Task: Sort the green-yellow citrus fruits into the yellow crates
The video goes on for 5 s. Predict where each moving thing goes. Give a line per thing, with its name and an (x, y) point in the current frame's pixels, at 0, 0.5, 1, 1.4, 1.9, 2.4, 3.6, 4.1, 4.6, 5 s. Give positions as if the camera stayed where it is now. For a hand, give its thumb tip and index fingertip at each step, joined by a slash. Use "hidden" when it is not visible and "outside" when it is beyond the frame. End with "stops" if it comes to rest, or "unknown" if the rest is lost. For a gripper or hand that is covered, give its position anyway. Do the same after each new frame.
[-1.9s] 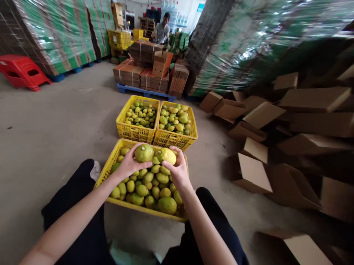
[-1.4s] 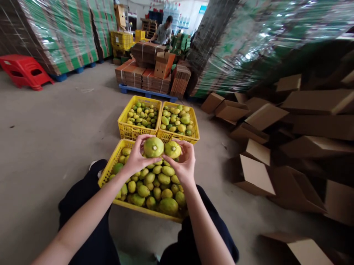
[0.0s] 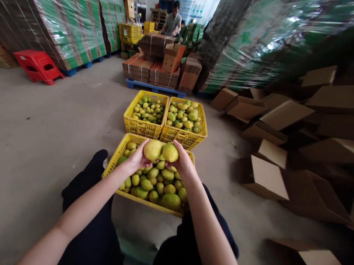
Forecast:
large green-yellow citrus fruit: (153, 149) (159, 148) (176, 148) (174, 149) (175, 143) (174, 147) (170, 147) (164, 150) (163, 149) (166, 152)
small yellow citrus fruit: (170, 152) (165, 151) (159, 150) (159, 149) (154, 141) (151, 140) (158, 140) (150, 160) (145, 150) (141, 142)
left hand: (150, 135)/(161, 149) (159, 142)/(160, 136) (161, 153)/(157, 133) (164, 159)/(161, 140) (153, 145)/(153, 131) (158, 150)/(152, 132) (153, 145)/(155, 132) (147, 150)/(150, 151) (142, 143)/(143, 142) (137, 136)/(141, 135)
right hand: (171, 139)/(166, 146) (169, 139)/(156, 145) (189, 137)/(165, 142) (186, 138)/(167, 141) (163, 147)/(180, 134) (168, 147)/(179, 136) (179, 138)/(174, 140) (160, 144)/(161, 146) (155, 147)/(163, 146) (171, 141)/(167, 144)

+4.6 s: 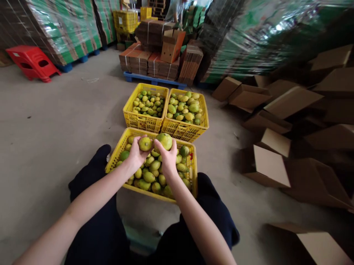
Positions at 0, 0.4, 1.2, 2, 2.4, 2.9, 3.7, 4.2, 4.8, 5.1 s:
large green-yellow citrus fruit: (164, 142) (167, 145) (176, 145) (173, 145) (173, 147) (170, 145) (173, 138) (162, 151) (168, 153) (172, 157)
small yellow citrus fruit: (145, 144) (141, 136) (143, 138) (140, 137) (145, 145) (147, 142) (154, 137) (145, 147) (143, 148) (143, 151)
left hand: (142, 137)/(143, 136) (137, 130)/(141, 129) (140, 125)/(147, 131) (140, 126)/(145, 127) (142, 139)/(147, 136) (145, 135)/(152, 135) (161, 147)/(157, 127) (143, 132)/(153, 130) (145, 133)/(142, 138) (148, 135)/(141, 142)
right hand: (155, 140)/(164, 139) (171, 134)/(168, 136) (180, 130)/(176, 135) (178, 132)/(173, 133) (177, 141)/(171, 138) (175, 138)/(168, 137) (165, 146)/(174, 129) (168, 136)/(163, 141) (169, 137)/(165, 139) (169, 138)/(164, 144)

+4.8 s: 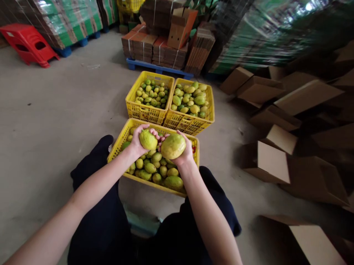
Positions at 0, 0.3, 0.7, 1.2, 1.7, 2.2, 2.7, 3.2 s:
large green-yellow citrus fruit: (173, 146) (178, 150) (168, 152) (173, 135) (180, 140) (174, 149) (178, 137) (175, 139)
small yellow citrus fruit: (148, 140) (147, 143) (146, 144) (153, 130) (151, 132) (153, 139) (154, 130) (156, 132)
left hand: (149, 124)/(147, 129) (153, 126)/(145, 133) (159, 125)/(157, 149) (146, 123)/(157, 122) (147, 118)/(160, 122) (153, 129)/(163, 134) (149, 123)/(159, 123) (153, 123)/(164, 122)
right hand: (175, 129)/(170, 131) (175, 130)/(170, 136) (169, 131)/(164, 143) (184, 130)/(177, 126) (195, 125)/(179, 125) (178, 140)/(169, 137) (186, 129)/(179, 127) (182, 128)/(176, 129)

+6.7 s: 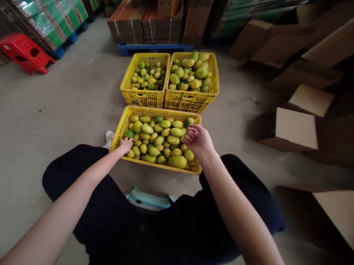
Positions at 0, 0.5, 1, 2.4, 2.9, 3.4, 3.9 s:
bumpy yellow citrus fruit: hidden hidden (179, 132) (189, 119) (166, 120) (159, 122) (166, 120)
right hand: (187, 125)/(194, 130) (177, 123)/(176, 125) (181, 123)/(179, 124) (181, 120)/(194, 115) (159, 125)/(167, 111) (158, 127)/(159, 110) (162, 127)/(160, 113)

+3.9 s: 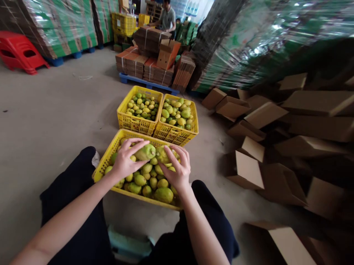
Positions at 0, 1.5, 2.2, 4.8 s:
bumpy green citrus fruit: (145, 152) (147, 155) (139, 147) (141, 158)
left hand: (147, 158)/(147, 142) (139, 142)/(147, 143) (137, 137)/(143, 138) (146, 152)/(150, 151)
right hand: (160, 160)/(161, 148) (170, 141)/(158, 146) (167, 144)/(160, 145) (134, 166)/(142, 151)

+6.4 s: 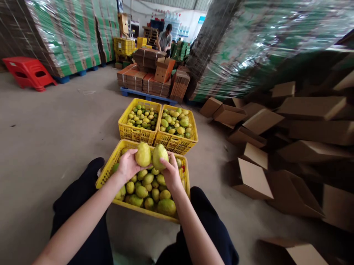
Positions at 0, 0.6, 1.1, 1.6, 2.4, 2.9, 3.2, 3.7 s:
bumpy green citrus fruit: (160, 157) (166, 160) (159, 164) (161, 162) (164, 152) (158, 162) (158, 167) (160, 165)
left hand: (139, 149)/(144, 146) (139, 148)/(144, 148) (136, 147)/(140, 146) (138, 147)/(149, 153) (150, 158)/(143, 142) (150, 155)/(148, 148) (147, 156)/(143, 151) (135, 151)/(145, 149)
right hand: (160, 158)/(163, 154) (169, 153)/(167, 153) (164, 156)/(160, 156) (164, 154)/(157, 157) (162, 156)/(170, 146) (155, 158)/(158, 156) (162, 154)/(155, 160) (164, 159)/(156, 157)

